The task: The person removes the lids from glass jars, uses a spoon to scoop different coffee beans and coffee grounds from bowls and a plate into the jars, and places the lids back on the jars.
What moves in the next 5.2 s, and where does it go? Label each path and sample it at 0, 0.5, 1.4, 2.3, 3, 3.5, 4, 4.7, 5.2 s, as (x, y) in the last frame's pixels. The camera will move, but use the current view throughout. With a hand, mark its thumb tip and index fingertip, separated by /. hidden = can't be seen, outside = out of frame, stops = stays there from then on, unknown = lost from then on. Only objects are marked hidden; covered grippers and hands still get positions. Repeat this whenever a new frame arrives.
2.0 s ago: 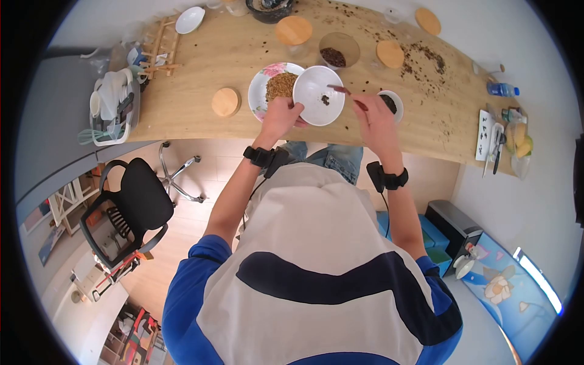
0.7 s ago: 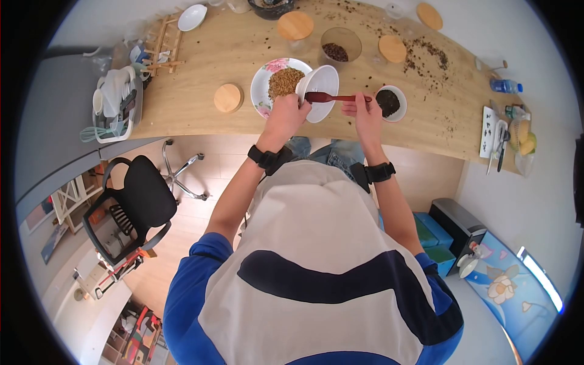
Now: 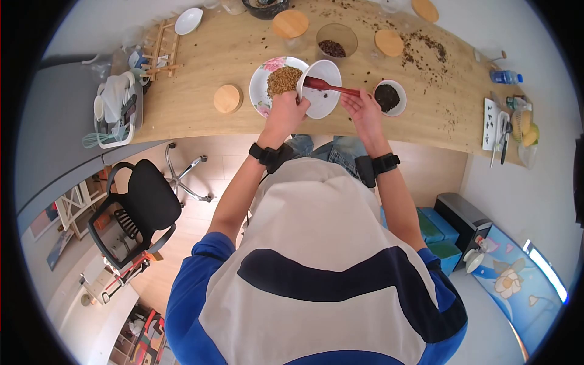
large white bowl: (319, 89) (317, 87) (316, 87) (311, 82) (306, 84) (311, 81) (311, 84) (331, 97) (343, 92)
red wooden spoon: (331, 88) (352, 66) (344, 91) (333, 83) (323, 83) (325, 81) (327, 79) (366, 79) (359, 100)
left hand: (306, 100)/(301, 108) (301, 97)/(301, 106) (301, 96)/(301, 106) (297, 94)/(296, 104) (297, 97)/(291, 103) (298, 94)/(294, 101) (293, 96)/(294, 104) (311, 105)/(315, 110) (328, 102)/(332, 101)
right hand: (364, 89)/(353, 90) (387, 74)/(375, 73) (356, 85)/(359, 88) (339, 92)/(341, 86) (343, 74)/(337, 80) (354, 77)/(344, 80) (360, 78)/(349, 80) (391, 81)/(386, 79) (377, 101)/(373, 101)

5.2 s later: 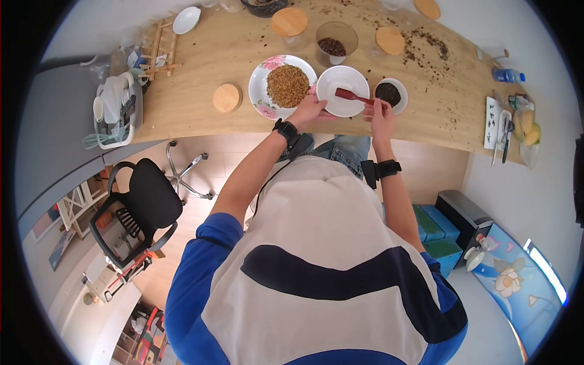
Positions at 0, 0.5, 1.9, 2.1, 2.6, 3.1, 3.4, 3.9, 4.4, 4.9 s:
red wooden spoon: (360, 99) (360, 98) (341, 87) stops
glass jar with coffee beans: (335, 43) (335, 43) (262, 13) (222, 22) (262, 20) (284, 20) (277, 23) stops
round bamboo lid: (227, 98) (227, 98) (227, 98) (227, 98) (227, 98) (227, 98) (227, 98) (217, 74) (288, 16) (284, 23)
clear glass jar: (291, 37) (291, 37) hidden (287, 34) (324, 31) (342, 36) (346, 39) stops
round bamboo lid: (289, 22) (289, 22) hidden (287, 21) (326, 21) (346, 27) stops
left hand: (328, 101)/(333, 100) (328, 100)/(329, 109) (316, 25)/outside (263, 31)/outside (284, 33)/(266, 3) (302, 40)/(290, 9) (245, 91)/(230, 60) (235, 79)/(214, 61) (301, 37)/(277, 9) (292, 47)/(281, 18)
right hand: (378, 99)/(373, 99) (376, 102)/(374, 102) (331, 48)/(347, 41) (288, 32)/(306, 3) (318, 34)/(333, 8) (336, 39)/(352, 13) (349, 31)/(371, 21) (337, 57)/(342, 57) (304, 22)/(317, 15) (290, 35)/(306, 15)

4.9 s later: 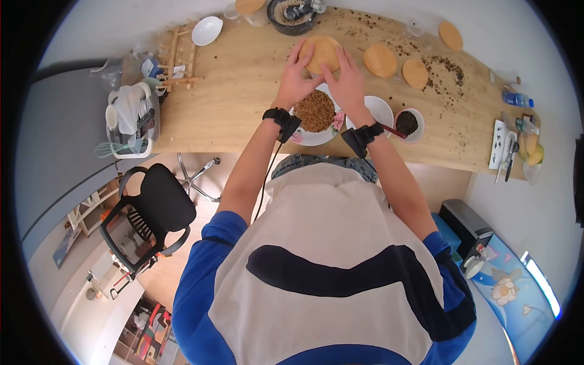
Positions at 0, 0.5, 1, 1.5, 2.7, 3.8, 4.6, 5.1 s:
large white bowl: (377, 113) (377, 113) (377, 113) (377, 113) (377, 113) (328, 117) (298, 114) (298, 114)
red wooden spoon: (391, 130) (391, 130) (391, 130) (391, 130) (391, 130) (347, 122) (389, 120) (412, 119)
floral plate of brown granules: (314, 113) (314, 113) (314, 113) (314, 113) (310, 112) (277, 119) (323, 121) (367, 119)
glass jar with coffee beans: (320, 66) (320, 66) (325, 65) (306, 62) (313, 64) stops
round bamboo lid: (320, 55) (324, 55) (328, 55) (306, 52) (313, 51) stops
left hand: (325, 77)/(315, 46) (325, 76)/(316, 46) (332, 71)/(325, 42) (311, 66)/(312, 34) (286, 124)/(285, 124) (257, 142)/(259, 138) (299, 141)/(300, 134) (343, 126)/(344, 122)
right hand: (324, 67)/(340, 46) (326, 68)/(341, 49) (385, 98)/(384, 101) (399, 129)/(395, 136) (391, 129)/(382, 140) (339, 124)/(338, 122) (362, 100)/(356, 102) (426, 118)/(419, 116)

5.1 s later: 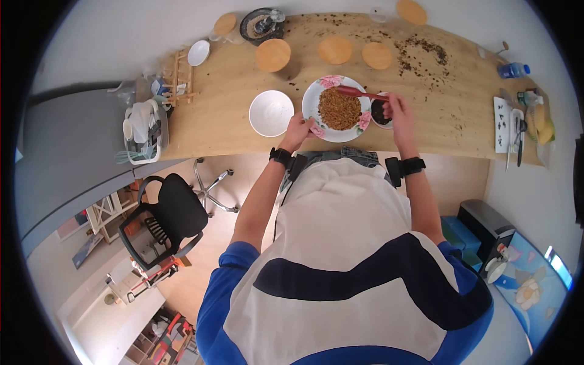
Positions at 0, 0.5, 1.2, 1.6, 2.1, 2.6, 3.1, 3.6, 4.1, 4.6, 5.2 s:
red wooden spoon: (363, 94) (356, 103) (345, 105) (345, 105) (345, 105) (345, 105) (345, 105) (339, 101) (343, 106) (345, 107) (359, 93)
round bamboo lid: (335, 50) (335, 50) (330, 49) (328, 53) (326, 55) (326, 50) (355, 76) (262, 114) (230, 134) (241, 131) (238, 133)
left hand: (314, 119)/(317, 116) (314, 119)/(316, 118) (325, 90)/(308, 78) (344, 69)/(311, 40) (342, 70)/(316, 47) (340, 73)/(318, 52) (335, 94)/(306, 58) (284, 118)/(264, 99) (244, 124)/(225, 133) (236, 119)/(225, 126) (312, 120)/(312, 122)
right hand: (393, 96)/(386, 96) (370, 108)/(368, 104) (325, 56)/(337, 31) (328, 62)/(331, 37) (327, 64)/(335, 55) (324, 58)/(331, 41) (355, 63)/(350, 67) (339, 109)/(350, 113) (356, 125)/(361, 122) (360, 120)/(365, 117) (371, 94)/(376, 94)

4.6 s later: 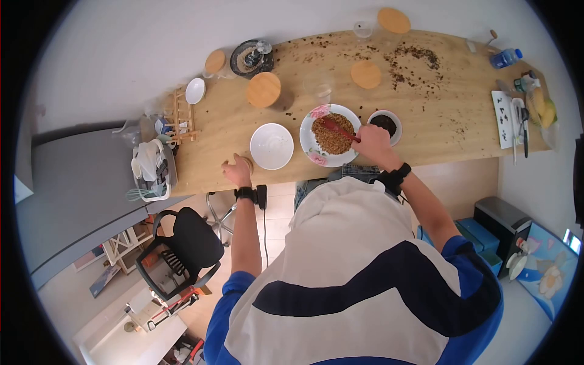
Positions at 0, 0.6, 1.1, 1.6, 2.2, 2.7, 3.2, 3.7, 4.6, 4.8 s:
red wooden spoon: (342, 131) (353, 116) (358, 127) (356, 123) (339, 130) (330, 128) (344, 97) (339, 73) (352, 120) (354, 124)
left hand: (239, 154)/(229, 162) (313, 148)/(313, 149) (307, 150)/(305, 151) (304, 148)/(301, 149) (306, 146)/(303, 149) (305, 147)/(302, 149) (308, 151)/(308, 150) (309, 152)/(312, 152) (306, 146)/(305, 150) (305, 146)/(304, 149)
right hand: (358, 143)/(363, 139) (365, 116)/(370, 114) (362, 125)/(364, 121) (364, 119)/(366, 115) (350, 115)/(348, 122) (348, 112)/(344, 119) (373, 86)/(366, 91) (353, 77)/(352, 70) (356, 117)/(358, 114) (359, 110)/(364, 112)

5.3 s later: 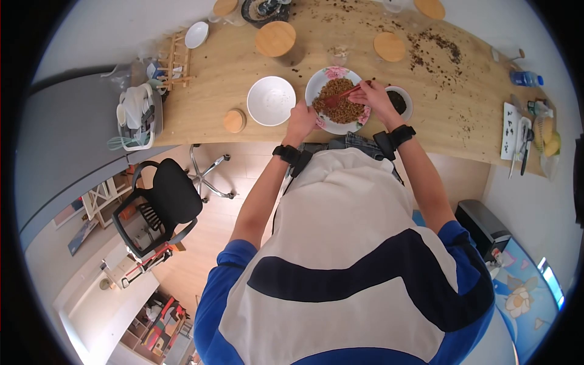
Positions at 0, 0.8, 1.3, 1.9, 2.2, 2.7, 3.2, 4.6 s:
red wooden spoon: (345, 94) (362, 84) (364, 42) (373, 45) (365, 79) (371, 88) (354, 99) (357, 53)
left hand: (311, 105)/(308, 108) (309, 98)/(306, 104) (313, 41)/(328, 37) (309, 54)/(315, 65) (315, 117)/(306, 128) (310, 106)/(306, 112) (310, 104)/(307, 111) (311, 39)/(327, 33)
right hand: (362, 80)/(358, 87) (390, 77)/(382, 81) (400, 44)/(390, 46) (384, 54)/(383, 47) (375, 83)/(375, 77) (377, 85)/(381, 83) (368, 85)/(365, 91) (394, 51)/(384, 54)

